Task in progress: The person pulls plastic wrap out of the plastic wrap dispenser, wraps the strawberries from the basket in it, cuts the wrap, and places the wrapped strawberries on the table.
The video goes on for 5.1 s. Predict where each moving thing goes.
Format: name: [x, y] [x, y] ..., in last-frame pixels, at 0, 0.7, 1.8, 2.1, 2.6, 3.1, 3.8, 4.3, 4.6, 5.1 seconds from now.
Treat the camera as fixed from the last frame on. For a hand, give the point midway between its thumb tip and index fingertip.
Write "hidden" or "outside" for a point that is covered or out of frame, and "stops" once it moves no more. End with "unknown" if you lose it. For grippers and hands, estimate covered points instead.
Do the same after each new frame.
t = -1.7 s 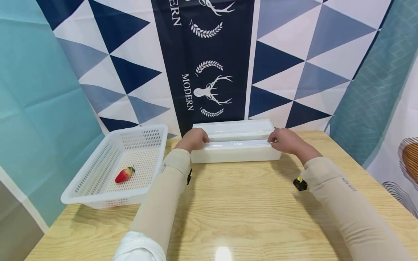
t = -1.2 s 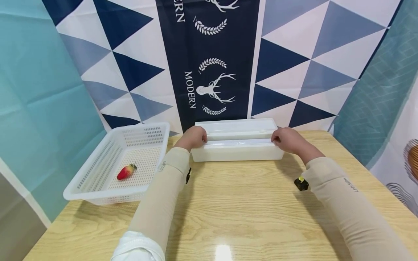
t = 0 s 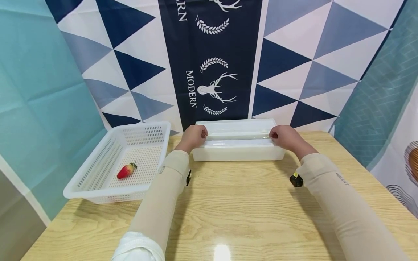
clear plastic wrap sheet: [238, 141] [237, 139] [237, 130] [237, 127] [237, 124] [237, 121] [238, 116] [238, 113] [238, 111] [239, 107]
left hand: [211, 137] [211, 135] [207, 122] [206, 119] [205, 113] [204, 108] [202, 100] [202, 93] [201, 90] [200, 84]
right hand: [278, 137] [278, 133] [281, 119] [282, 115] [284, 110] [285, 104] [288, 95] [291, 89] [292, 85] [295, 77]

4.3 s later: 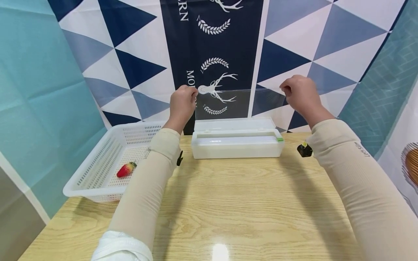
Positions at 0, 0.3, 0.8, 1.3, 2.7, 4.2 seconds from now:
clear plastic wrap sheet: [238, 112] [239, 110] [239, 107] [240, 104] [243, 104] [240, 183]
left hand: [203, 93] [202, 89] [201, 83] [200, 77] [196, 83] [202, 213]
right hand: [290, 89] [292, 86] [295, 77] [297, 70] [306, 73] [295, 207]

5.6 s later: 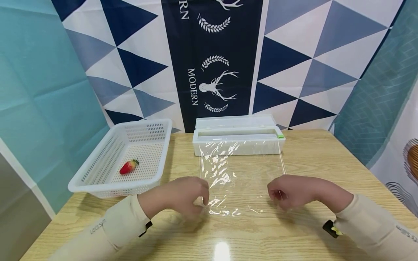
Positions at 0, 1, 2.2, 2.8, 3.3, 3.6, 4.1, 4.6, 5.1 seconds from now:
red strawberry: [129, 167] [129, 167] [134, 160] [152, 129] [187, 127] [216, 148] [237, 181] [244, 191] [243, 191]
left hand: [209, 207] [163, 139] [140, 162] [161, 124] [196, 125] [223, 151] [245, 186] [252, 196] [252, 197]
right hand: [286, 203] [277, 200] [274, 200] [274, 200] [277, 199] [279, 199] [282, 199] [281, 201] [281, 202]

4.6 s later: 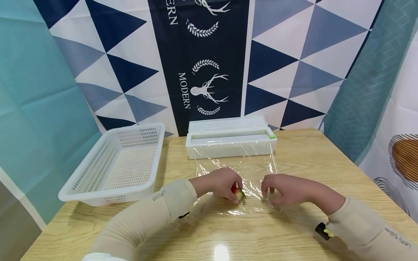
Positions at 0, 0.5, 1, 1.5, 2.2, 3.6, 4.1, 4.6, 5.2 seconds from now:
left hand: [245, 197] [245, 198] [242, 193] [209, 217] [201, 210] [204, 191] [204, 195] [203, 195] [227, 199]
right hand: [274, 200] [273, 202] [274, 202] [288, 209] [290, 203] [283, 187] [281, 190] [281, 188] [256, 191]

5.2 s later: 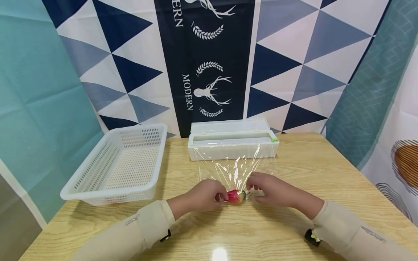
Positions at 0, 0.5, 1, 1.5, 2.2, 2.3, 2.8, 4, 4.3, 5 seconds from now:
red strawberry: [234, 196] [234, 196] [234, 196] [234, 195] [233, 188] [233, 188] [232, 183] [231, 178] [232, 172] [230, 164]
clear plastic wrap sheet: [236, 175] [236, 175] [236, 174] [237, 173] [236, 169] [235, 169] [234, 167] [235, 165] [234, 161] [236, 160]
left hand: [229, 202] [232, 200] [234, 199] [234, 197] [232, 188] [232, 186] [231, 181] [232, 176] [234, 171] [232, 162]
right hand: [258, 194] [253, 195] [254, 196] [255, 193] [251, 187] [250, 186] [249, 179] [248, 175] [246, 169] [255, 162]

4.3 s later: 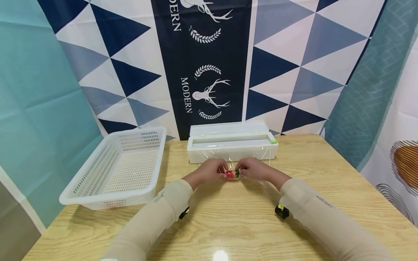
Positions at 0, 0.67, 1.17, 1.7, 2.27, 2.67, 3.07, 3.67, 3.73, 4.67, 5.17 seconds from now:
red strawberry: [231, 174] [229, 166] stops
left hand: [234, 174] [231, 165] [214, 171] [211, 170] [208, 172] [209, 171] [222, 159] [254, 149] [256, 148] [277, 140] [281, 145]
right hand: [246, 171] [254, 164] [261, 168] [266, 167] [269, 170] [273, 166] [280, 154] [279, 142] stops

